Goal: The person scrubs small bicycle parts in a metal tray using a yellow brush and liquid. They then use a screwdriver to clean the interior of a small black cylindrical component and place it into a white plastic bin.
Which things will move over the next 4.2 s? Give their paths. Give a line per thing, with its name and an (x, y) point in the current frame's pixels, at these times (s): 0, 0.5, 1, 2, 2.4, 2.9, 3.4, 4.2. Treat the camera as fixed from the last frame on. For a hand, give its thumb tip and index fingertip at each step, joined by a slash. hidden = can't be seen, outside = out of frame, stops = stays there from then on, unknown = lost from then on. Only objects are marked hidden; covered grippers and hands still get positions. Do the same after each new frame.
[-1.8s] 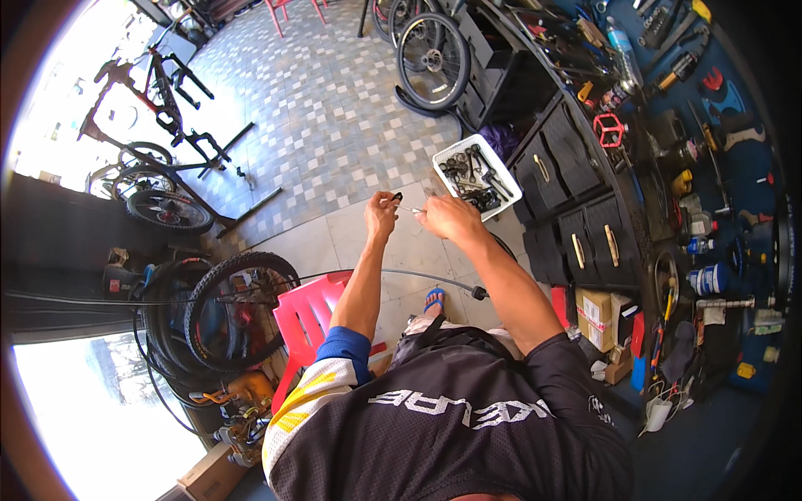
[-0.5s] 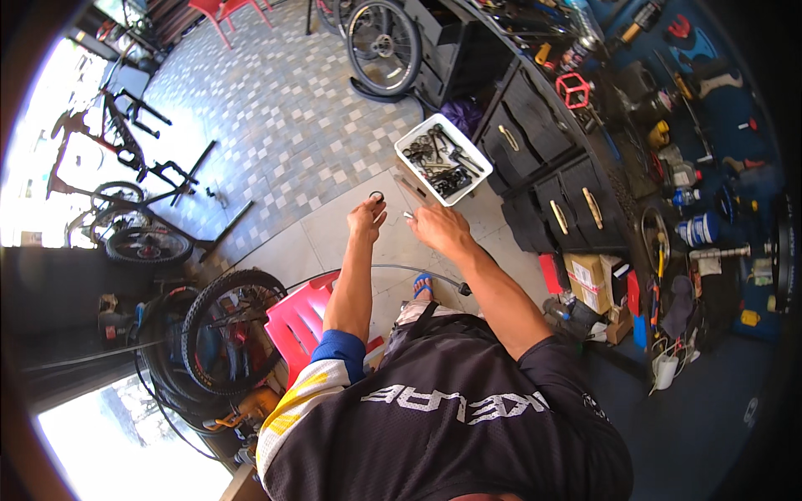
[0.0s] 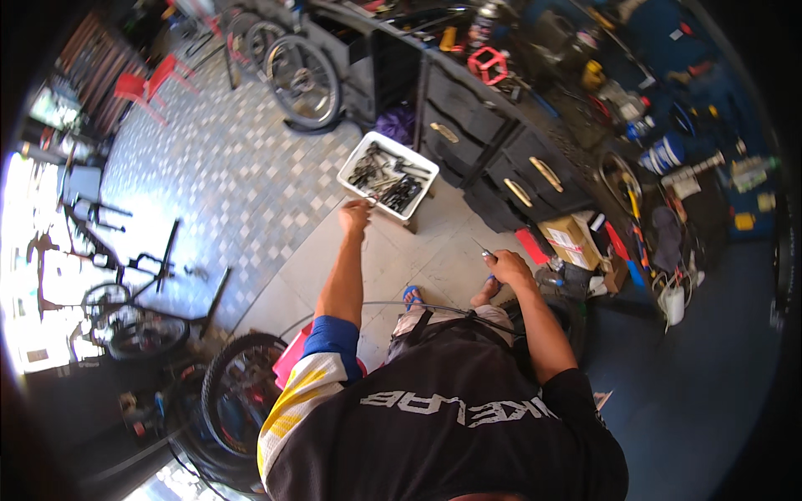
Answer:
air blow gun with hose: (489, 256) (585, 248) (618, 250) (375, 204) (337, 253) (348, 239) (359, 247) (456, 160)
small black ring: (371, 202) hidden hidden hidden hidden (406, 154) (392, 127) (465, 165)
left hand: (367, 199)/(366, 202) (474, 168)/(468, 164) (616, 190)/(614, 185) (381, 200)/(393, 195) (333, 249)/(347, 248) (344, 240)/(356, 236) (353, 244)/(365, 245) (469, 179)/(447, 150)
right hand: (484, 257)/(493, 260) (584, 252)/(582, 248) (618, 261)/(613, 256) (400, 213)/(388, 196) (414, 147)/(412, 145) (414, 162)/(411, 160) (395, 131)/(393, 130) (452, 182)/(458, 152)

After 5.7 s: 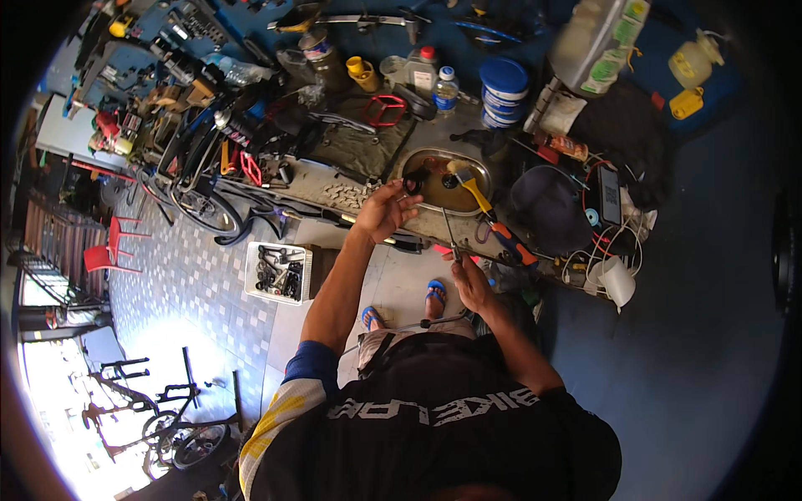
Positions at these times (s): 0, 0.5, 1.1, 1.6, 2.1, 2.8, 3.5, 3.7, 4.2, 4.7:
air blow gun with hose: (455, 250) (374, 263) (257, 358) (243, 356) (236, 355) (237, 353) (236, 356) (239, 358) (255, 346) (252, 345)
small black ring: (412, 185) (314, 244) (253, 340) (246, 348) (244, 344) (241, 344) (244, 350) (243, 350) (244, 353) (230, 356)
left hand: (398, 183)/(406, 183) (304, 247)/(314, 242) (247, 342)/(249, 339) (241, 350)/(241, 346) (242, 347)/(240, 342) (236, 347)/(237, 343) (244, 350)/(242, 346) (243, 351)/(241, 347) (244, 354)/(244, 352) (231, 355)/(232, 352)
right hand: (454, 265)/(447, 261) (375, 277)/(379, 266) (259, 364)/(269, 357) (244, 361)/(253, 354) (236, 359)/(245, 351) (238, 360)/(247, 353) (236, 361)/(245, 351) (239, 362)/(247, 351) (253, 351)/(264, 342) (251, 351)/(262, 342)

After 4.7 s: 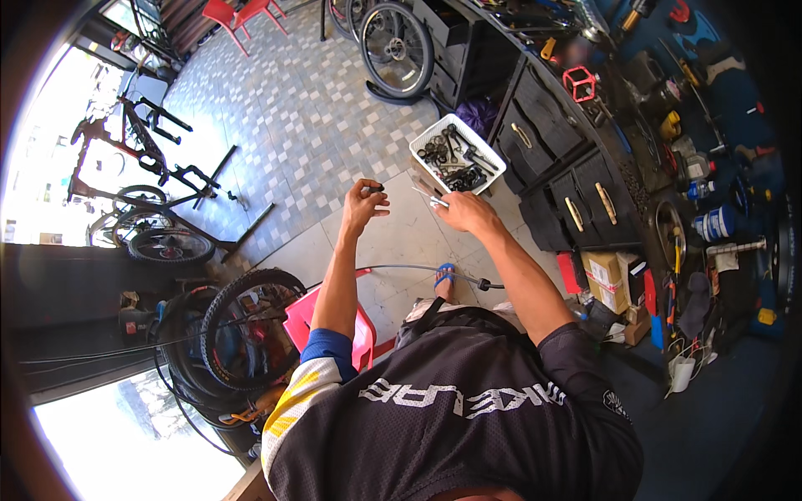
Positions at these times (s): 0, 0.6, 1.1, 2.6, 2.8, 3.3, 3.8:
air blow gun with hose: (439, 202) (416, 204) (415, 204) (507, 265) (519, 300) (521, 301) (621, 274)
small black ring: (376, 188) (375, 181) (375, 175) (442, 215) (443, 203) hidden hidden
left hand: (380, 188)/(381, 186) (374, 180)/(374, 174) (371, 172)/(379, 174) (445, 212)/(441, 214) (443, 203)/(441, 204) (450, 205)/(435, 189) (581, 221)/(581, 218)
right hand: (436, 207)/(447, 208) (417, 210)/(426, 211) (418, 208)/(430, 208) (502, 267)/(508, 270) (514, 298)/(518, 304) (519, 299)/(522, 304) (617, 279)/(620, 274)

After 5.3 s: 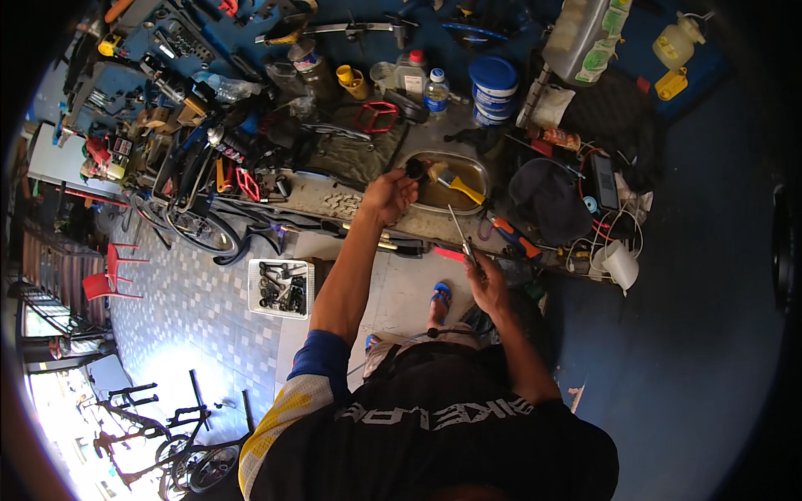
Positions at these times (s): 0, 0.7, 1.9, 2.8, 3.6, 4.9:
air blow gun with hose: (470, 253) (375, 295) (240, 386) (237, 387) (263, 367) (417, 302)
black cylindrical cup: (416, 168) (306, 289) (245, 376) (249, 373) (261, 361) hidden
left hand: (405, 170)/(412, 169) (302, 287)/(302, 285) (238, 373)/(242, 376) (244, 374)/(247, 370) (255, 357)/(257, 355) (321, 249)/(323, 247)
right hand: (466, 265)/(468, 251) (376, 311)/(378, 298) (243, 388)/(249, 381) (240, 391)/(248, 383) (263, 371)/(273, 363) (417, 312)/(422, 303)

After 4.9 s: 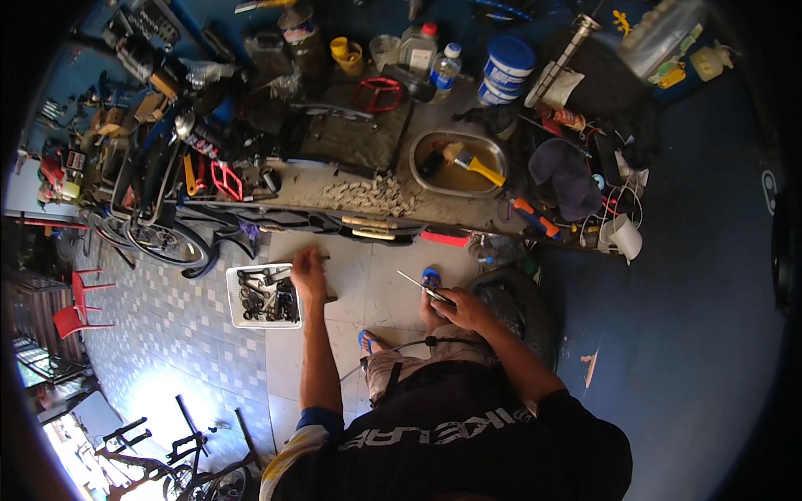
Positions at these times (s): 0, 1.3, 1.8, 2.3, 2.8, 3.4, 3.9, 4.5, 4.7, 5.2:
air blow gun with hose: (432, 293) (483, 262) (483, 259) (463, 276) (331, 326) (232, 423) (234, 417) (238, 411) (236, 403) (251, 391)
small red ring: hidden hidden (438, 117) (335, 241) (271, 334) (232, 404) (234, 401) (232, 389) (230, 382) (244, 372)
left hand: (316, 249)/(317, 247) (441, 154)/(447, 152) (441, 127)/(440, 120) (460, 153)/(457, 146) (272, 334)/(273, 334) (231, 402)/(237, 399) (236, 395)/(242, 398) (238, 387)/(236, 387) (227, 383)/(231, 379) (244, 371)/(249, 371)
right hand: (435, 304)/(436, 294) (487, 274)/(483, 261) (488, 273)/(484, 259) (463, 286)/(459, 273) (335, 338)/(336, 324) (235, 423)/(238, 410) (237, 420)/(240, 406) (241, 415)/(243, 401) (241, 410)/(245, 396) (256, 400)/(263, 386)

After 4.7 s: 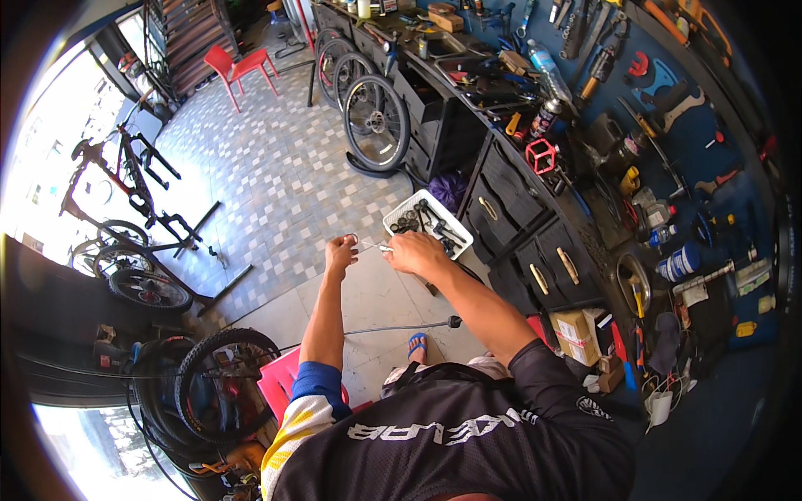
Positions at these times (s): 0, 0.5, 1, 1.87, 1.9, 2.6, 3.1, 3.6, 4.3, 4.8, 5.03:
air blow gun with hose: (386, 248) (409, 258) (439, 272) (485, 360) (488, 358) (566, 338) (615, 357) stops
small red ring: (353, 238) (370, 246) (393, 256) (425, 268) (428, 263) hidden hidden hidden hidden hidden hidden
left hand: (353, 235)/(354, 237) (373, 246)/(373, 251) (404, 261)/(398, 261) (426, 272)/(423, 268) (428, 270)/(425, 263) (512, 302)/(505, 298) (621, 301)/(619, 297) stops
right hand: (387, 257)/(396, 254) (407, 266)/(417, 267) (439, 275)/(447, 279) (479, 356)/(482, 363) (483, 357)/(486, 364) (567, 345)/(566, 342) (610, 361)/(610, 359) stops

